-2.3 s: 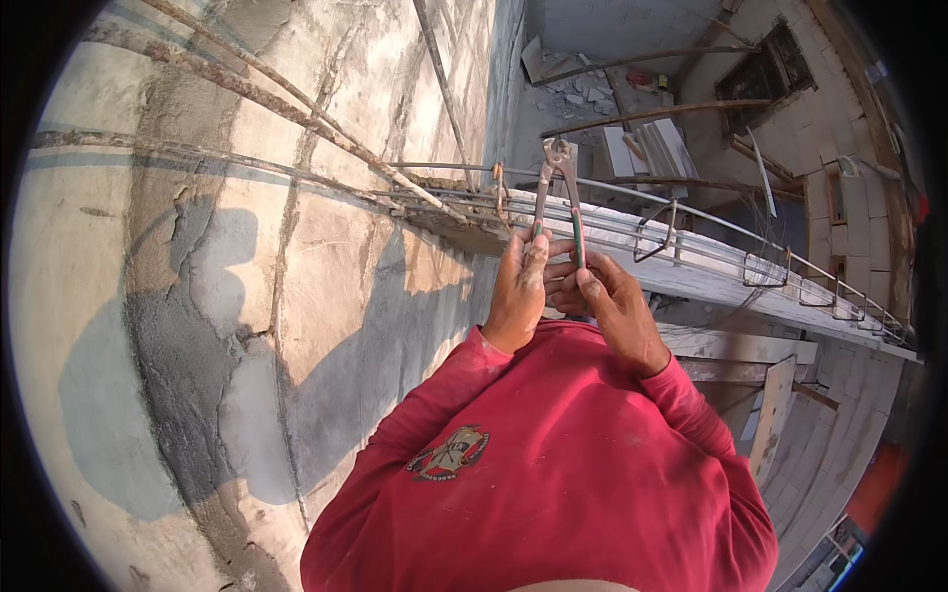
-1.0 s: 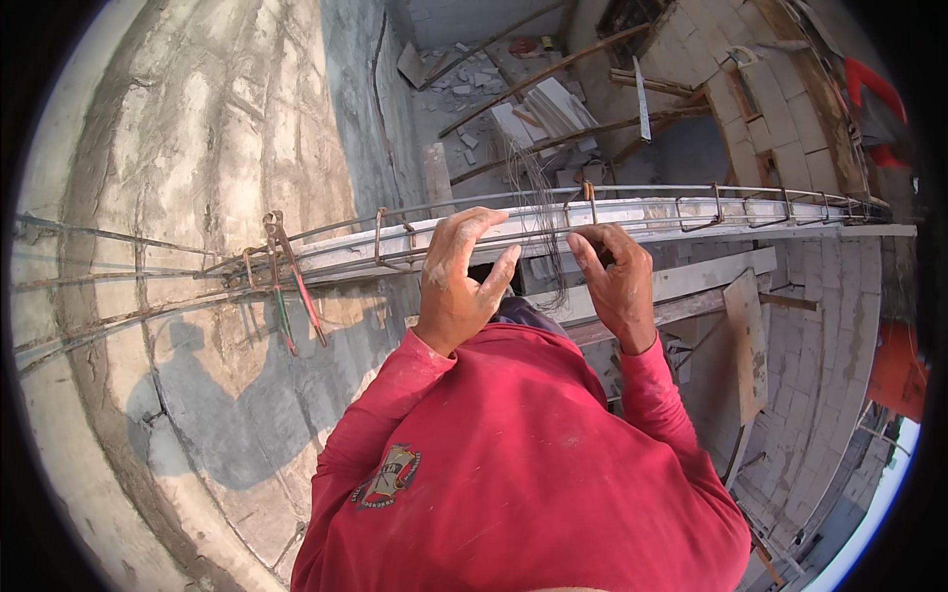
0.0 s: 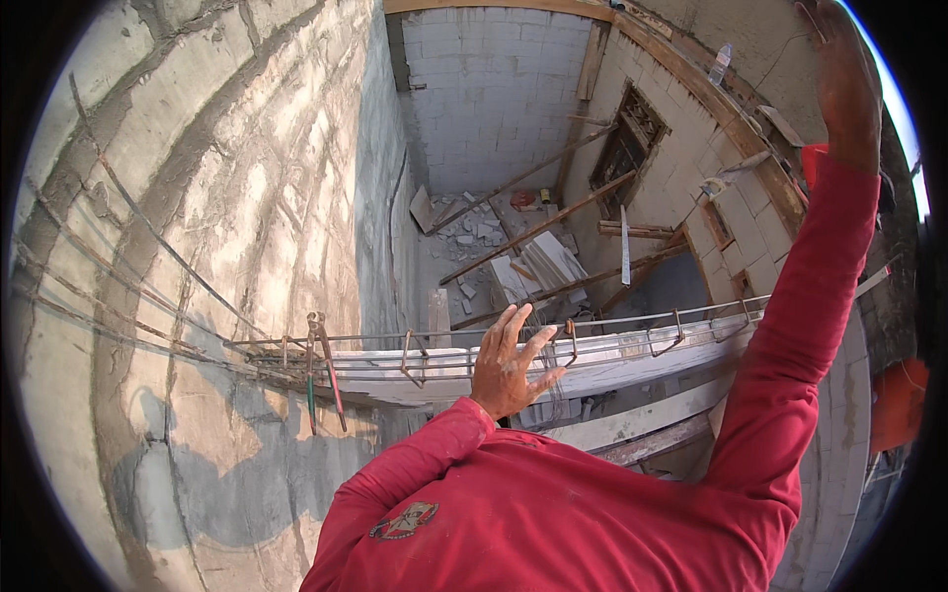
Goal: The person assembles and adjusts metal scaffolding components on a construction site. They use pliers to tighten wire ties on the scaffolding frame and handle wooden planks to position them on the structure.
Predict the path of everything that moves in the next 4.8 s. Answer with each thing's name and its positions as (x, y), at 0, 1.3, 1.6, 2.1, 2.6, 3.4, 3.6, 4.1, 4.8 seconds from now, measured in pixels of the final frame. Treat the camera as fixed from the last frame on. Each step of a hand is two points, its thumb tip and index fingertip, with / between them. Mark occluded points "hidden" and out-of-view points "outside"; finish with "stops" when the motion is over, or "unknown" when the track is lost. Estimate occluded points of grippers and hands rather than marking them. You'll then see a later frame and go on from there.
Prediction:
single strand of tie wire: (807, 27) (295, 159) (285, 183) (349, 330) (299, 336) (268, 340) (263, 334) (258, 342) (268, 337)
left hand: (559, 364)/(552, 330) (188, 147)/(203, 143) (191, 183)/(203, 173) (214, 248)/(240, 259) (201, 300)/(234, 283) (281, 375)/(278, 366) (282, 371)/(276, 363) (283, 367)/(275, 361) (283, 357)/(275, 360)
right hand: (834, 34)/(817, 9) (413, 182)/(394, 207) (414, 214)/(400, 236) (408, 264)/(420, 271) (384, 341)/(371, 324) (276, 287)/(270, 295) (265, 288)/(258, 297) (254, 300)/(249, 310) (278, 293)/(272, 302)

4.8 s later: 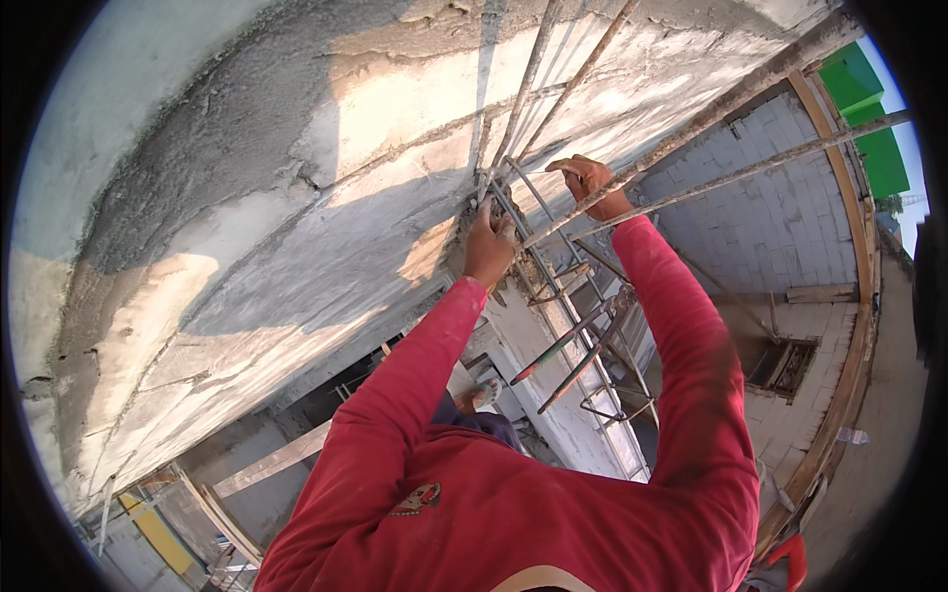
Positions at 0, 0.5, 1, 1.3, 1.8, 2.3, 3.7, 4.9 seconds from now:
right hand: (574, 170)/(558, 165) (562, 170)/(553, 164) (526, 180)/(523, 177) (532, 172)/(537, 170) (535, 170)/(532, 171) (527, 173)/(528, 176) (523, 175)/(520, 173) (530, 180)/(523, 171)

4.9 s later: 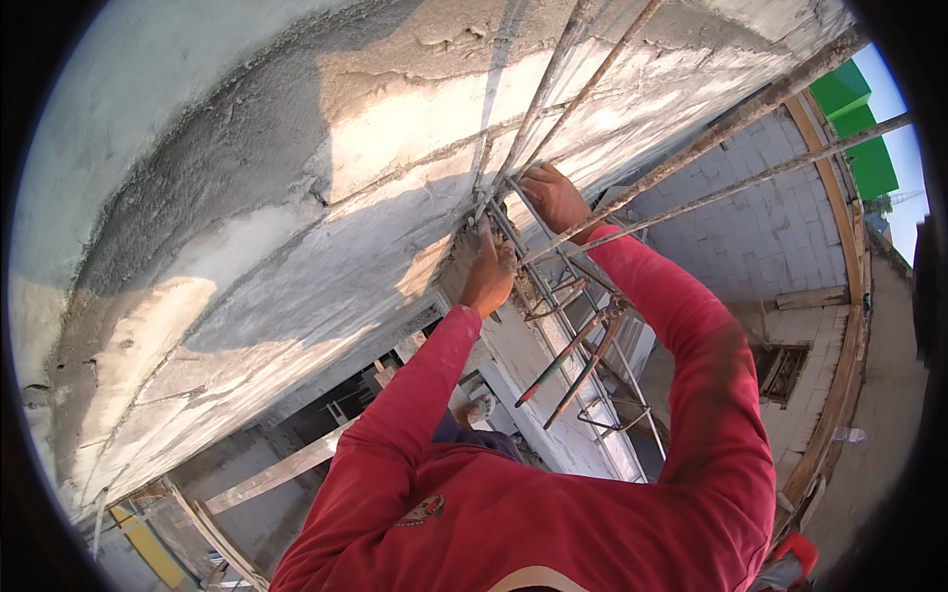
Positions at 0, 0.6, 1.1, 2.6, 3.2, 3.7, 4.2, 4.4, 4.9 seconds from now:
bundle of thin tie wires: hidden hidden hidden (659, 486) (659, 486) (659, 486) (659, 486) (659, 486) (702, 548)
left hand: (509, 245)/(479, 211) (504, 243)/(484, 218) (501, 241)/(500, 220) (465, 247)/(468, 222) (482, 253)/(478, 240) (465, 250)/(469, 228) (473, 233)/(473, 201) (459, 236)/(463, 200) (420, 319)/(414, 301)
right hand: (525, 197)/(518, 189) (523, 190)/(516, 187) (510, 203)/(510, 201) (461, 195)/(467, 192) (503, 218)/(505, 211) (509, 184)/(517, 180) (696, 482)/(698, 494) (630, 485)/(637, 510) (695, 546)/(680, 541)

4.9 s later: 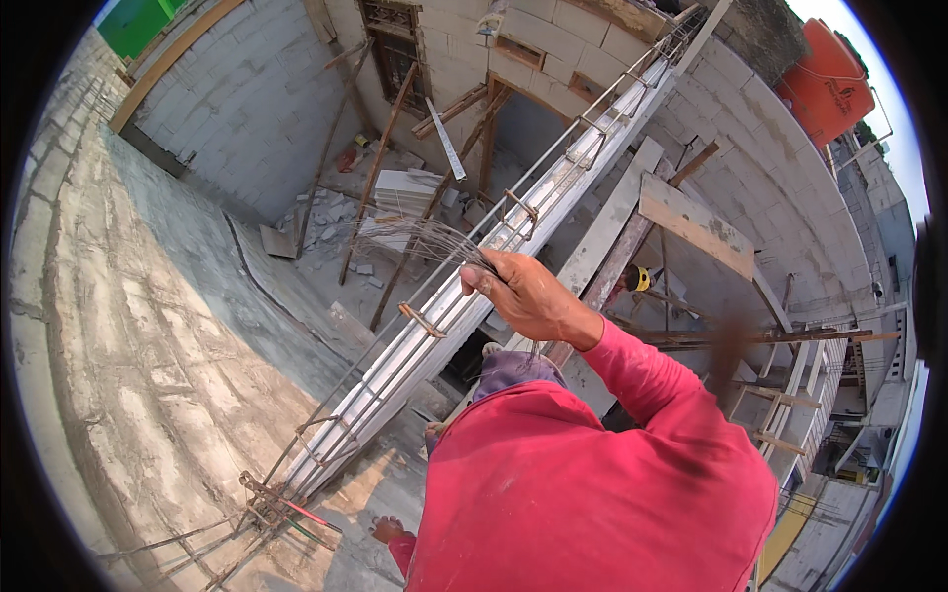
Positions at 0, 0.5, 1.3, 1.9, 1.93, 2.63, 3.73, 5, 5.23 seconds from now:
bundle of thin tie wires: (467, 255) (711, 125) (682, 30) (658, 56) (658, 57) (640, 42) hidden hidden hidden
left hand: (374, 508)/(367, 509) (423, 373)/(416, 355) (419, 300)/(396, 295) (401, 325)/(390, 321) (401, 326)/(389, 322) (419, 299)/(406, 292) (333, 540)/(328, 540) (291, 522)/(285, 523) (299, 523)/(287, 527)
right hand: (467, 268)/(473, 280) (725, 36)/(709, 46) (680, 10)/(679, 14) (671, 73)/(677, 68) (671, 73)/(677, 68) (649, 22)/(660, 6) (227, 452)/(222, 451) (271, 513)/(267, 510) (276, 518)/(277, 516)

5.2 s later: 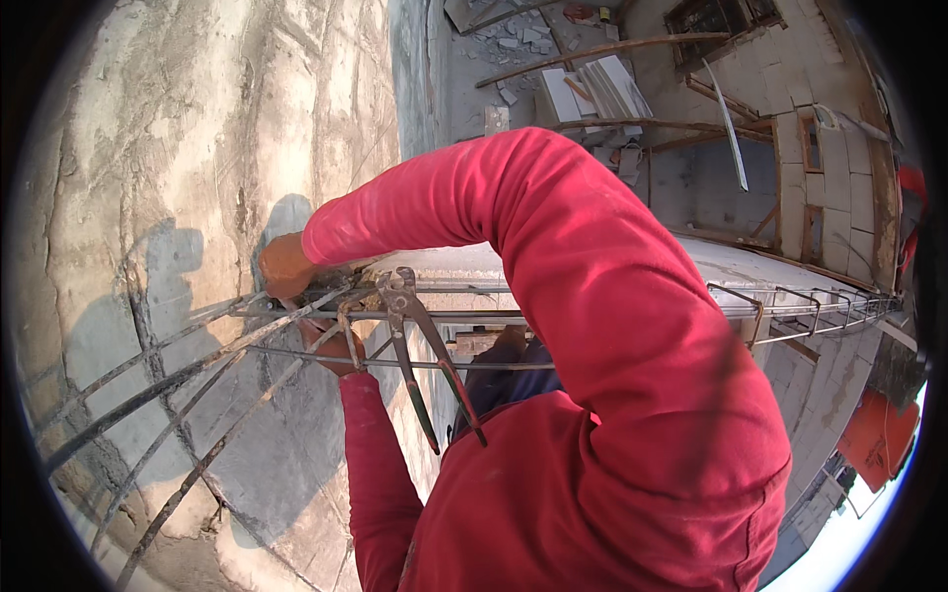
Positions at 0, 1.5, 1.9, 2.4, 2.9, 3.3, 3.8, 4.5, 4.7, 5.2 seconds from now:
pincer pliers with red and green handles: (419, 343) (419, 343) (421, 347) (570, 91) (344, 148) (297, 228) (306, 252) (310, 253) (312, 254) (324, 261)
left hand: (316, 312)/(291, 301) (315, 295)/(288, 282) (321, 290)/(291, 282) (320, 283)/(291, 279) (324, 284)/(297, 278) (327, 292)/(297, 285) stops
right hand: (294, 290)/(294, 285) (355, 209)/(372, 175) (400, 268)/(413, 274) (583, 45)/(556, 52) (391, 138)/(370, 115) (336, 219)/(310, 229) (333, 227)/(308, 237) (331, 237)/(352, 224) (343, 242)/(354, 227) (338, 253)/(361, 238)

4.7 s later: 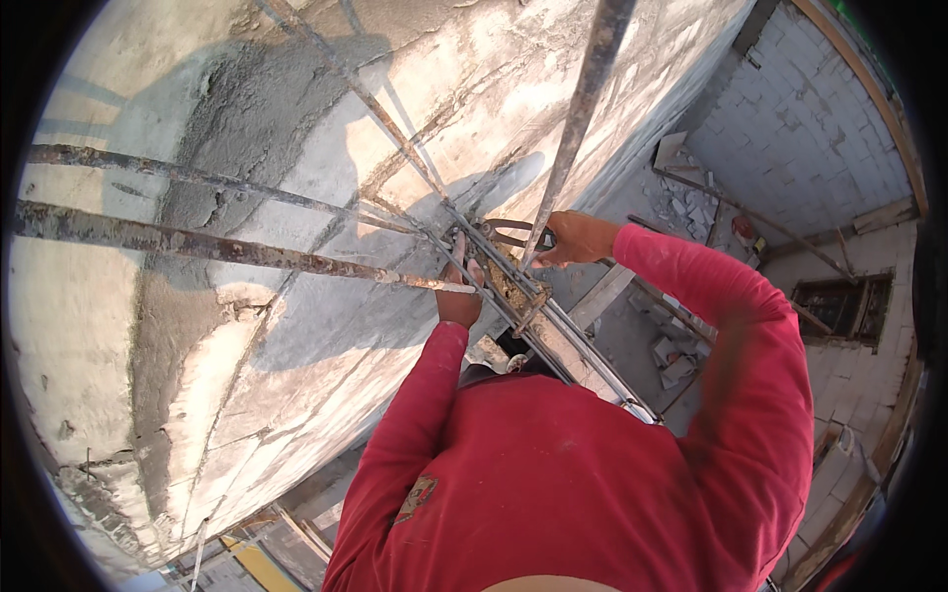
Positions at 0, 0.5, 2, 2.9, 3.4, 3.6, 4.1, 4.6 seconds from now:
right hand: (535, 247)/(547, 246) (531, 251)/(543, 256) (546, 238)/(552, 271) (546, 254)/(555, 272) (546, 246)/(564, 238) (545, 250)/(559, 267) (547, 257)/(564, 249) (548, 255)/(562, 242)

